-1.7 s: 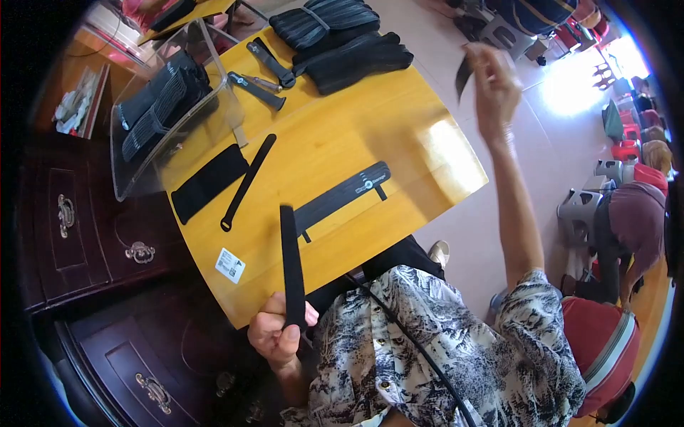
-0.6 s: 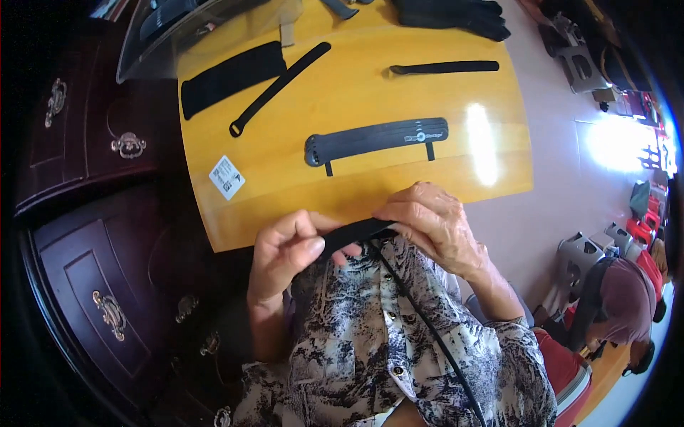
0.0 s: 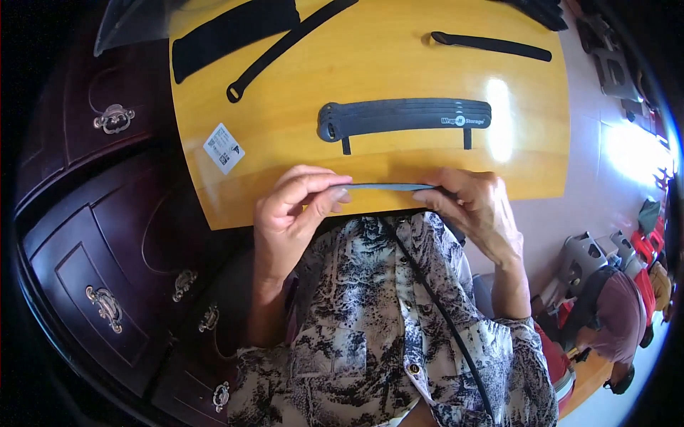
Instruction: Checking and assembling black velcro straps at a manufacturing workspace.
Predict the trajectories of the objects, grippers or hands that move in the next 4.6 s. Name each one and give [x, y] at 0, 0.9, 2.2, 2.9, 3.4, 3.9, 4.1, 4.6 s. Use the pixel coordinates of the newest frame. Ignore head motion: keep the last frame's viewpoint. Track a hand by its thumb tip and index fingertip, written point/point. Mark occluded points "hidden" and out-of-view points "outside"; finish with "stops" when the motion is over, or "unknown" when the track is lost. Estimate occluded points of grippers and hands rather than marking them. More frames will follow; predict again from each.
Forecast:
black velcro strap with logo: [385, 187] [402, 171] [395, 171] [389, 174] [393, 172] [393, 173] [394, 169] [394, 166]
left hand: [342, 195]/[346, 181] [321, 174]/[309, 165] [313, 180]/[300, 173] [305, 183]/[289, 169] [303, 185]/[290, 173] [303, 186]/[290, 174] [302, 184]/[290, 173] [303, 179]/[291, 169]
right hand: [424, 194]/[428, 184] [513, 179]/[510, 182] [507, 175]/[506, 180] [497, 174]/[502, 178] [488, 170]/[494, 178] unknown

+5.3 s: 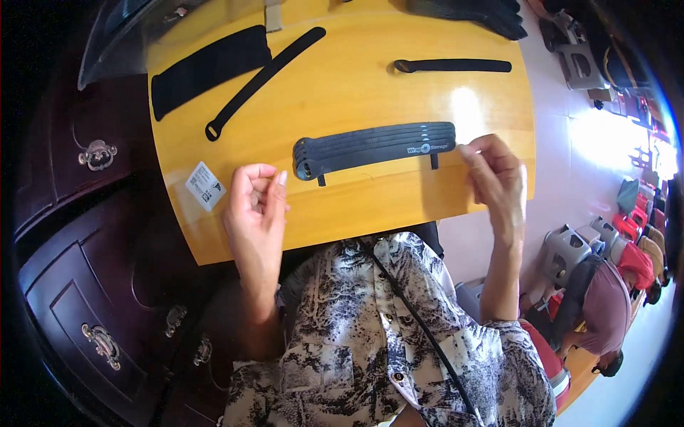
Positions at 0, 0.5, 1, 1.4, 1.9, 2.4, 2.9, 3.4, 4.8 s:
black velcro strap with logo: [454, 65] [454, 65] [463, 79] [391, 197] [384, 174] [382, 167] stops
left hand: [295, 178]/[284, 174] [332, 164]/[321, 161] [341, 182]/[334, 154] [334, 201]/[335, 194] [312, 183]/[307, 174] [310, 179]/[302, 176] [312, 179]/[302, 178] [311, 179]/[301, 184] [304, 182]/[296, 188]
right hand: [457, 149]/[460, 156] [429, 129]/[444, 134] [447, 103]/[438, 87] [434, 205]/[443, 193] [458, 173]/[456, 175] [465, 161]/[466, 165] [468, 159]/[469, 164] [467, 159]/[469, 165] [456, 158]/[463, 165]

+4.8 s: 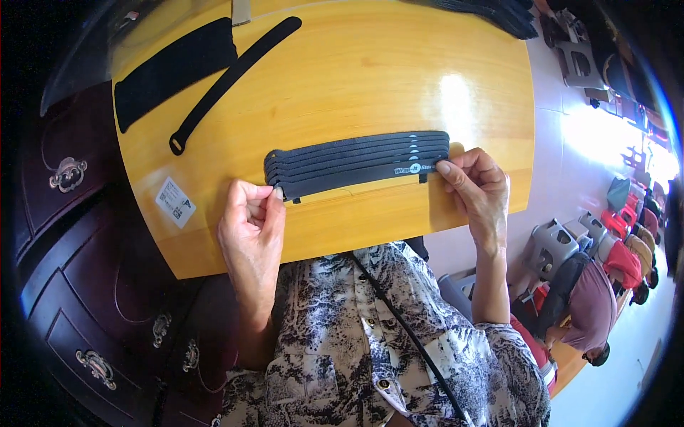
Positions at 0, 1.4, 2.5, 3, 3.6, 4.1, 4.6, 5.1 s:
black velcro strap with logo: [359, 176] [358, 169] [342, 168] stops
black velcro strap with logo: [230, 77] [230, 77] [230, 77] [230, 77] [254, 62] [346, 46] [411, 195] [341, 224]
flat sheet of stacked black straps: [174, 69] [174, 69] [174, 69] [174, 69] [174, 69] [175, 72] [158, 85] [158, 96]
left hand: [278, 190]/[270, 198] [282, 182]/[271, 189] [326, 160]/[318, 158] [208, 124]/[197, 114] [226, 125]/[225, 115] [222, 82]/[212, 48] [204, 86]/[191, 57] [327, 229]/[326, 204]
right hand: [443, 162]/[450, 169] [437, 149]/[457, 155] [413, 118]/[432, 141] [406, 130]/[423, 143] [261, 99]/[249, 89] [350, 78]/[343, 64] [415, 194]/[411, 179] [367, 214]/[372, 201]

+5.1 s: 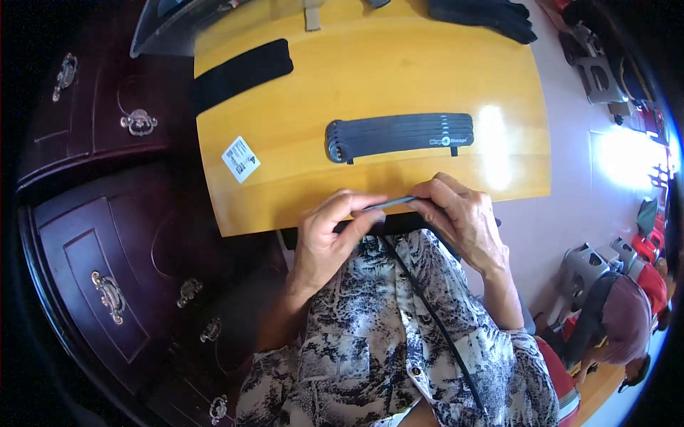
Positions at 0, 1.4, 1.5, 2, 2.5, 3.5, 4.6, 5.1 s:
black velcro strap with logo: [393, 202] [404, 176] [403, 175] [402, 175] [403, 174] [408, 171] stops
left hand: [378, 218]/[380, 192] [341, 189]/[333, 183] [340, 188]/[331, 183] [340, 188]/[329, 185] [342, 187]/[331, 191] [330, 191]/[319, 189] [328, 192]/[317, 190] [331, 178]/[319, 180]
right hand: [415, 204]/[420, 195] [493, 179]/[497, 184] [493, 177]/[496, 183] [492, 173]/[496, 180] [491, 173]/[494, 181] [477, 177]/[480, 182] [472, 172]/[478, 182] [475, 160]/[495, 168]

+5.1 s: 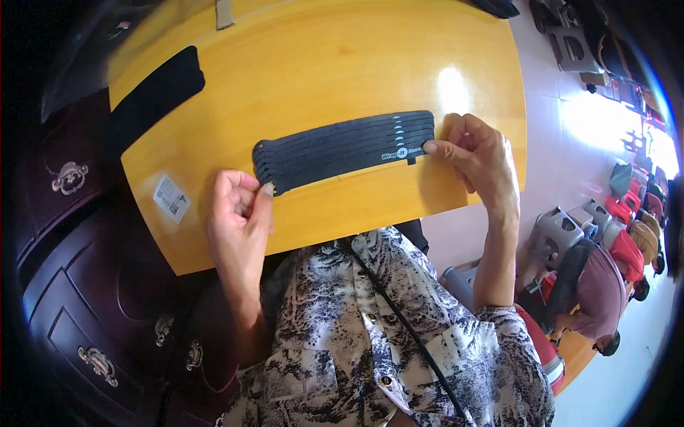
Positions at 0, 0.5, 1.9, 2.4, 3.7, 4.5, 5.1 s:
black velcro strap with logo: [346, 165] [366, 146] stops
stuck-together black velcro straps: hidden outside outside [324, 48] [359, 167] [375, 195] [399, 208]
left hand: [268, 182]/[255, 187] [272, 173]/[264, 174] [343, 170]/[335, 162] [340, 148]/[339, 141] [367, 160]/[390, 145] [321, 160]/[314, 95] [332, 163]/[328, 109]
right hand: [431, 140]/[454, 147] [411, 136]/[417, 144] outside [392, 84]/[384, 79] [416, 196]/[414, 191] [431, 190]/[414, 208] [446, 217]/[430, 220]

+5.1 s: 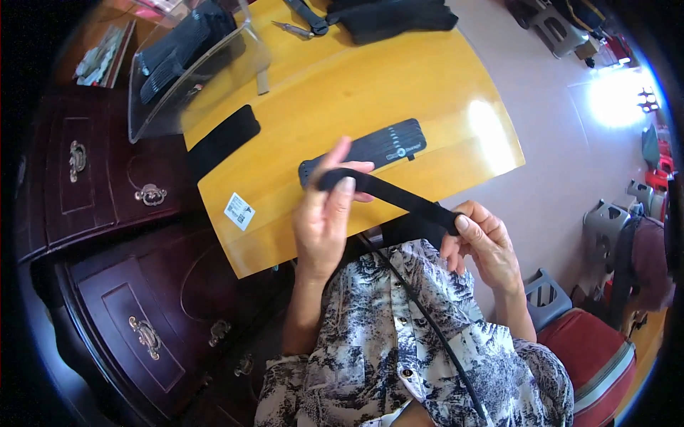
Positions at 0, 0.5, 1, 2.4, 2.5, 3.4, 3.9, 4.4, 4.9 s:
stuck-together black velcro straps: [390, 193] [356, 174] [378, 159] [378, 160] [379, 159] [441, 136] [457, 131] [463, 131] [464, 130]
left hand: [349, 178]/[339, 141] [403, 204]/[404, 169] [396, 166]/[403, 165] [372, 223]/[374, 213] [372, 223]/[375, 212] [432, 203]/[433, 195] [441, 189]/[444, 181] [437, 182]/[437, 177] [442, 181]/[438, 174]
right hand: [464, 215]/[451, 222] [435, 215]/[424, 224] [415, 234]/[421, 216] [392, 224]/[392, 217] [393, 224]/[393, 218] [440, 202]/[442, 200] [450, 188]/[453, 193] [452, 183]/[451, 185] [451, 179]/[450, 188]

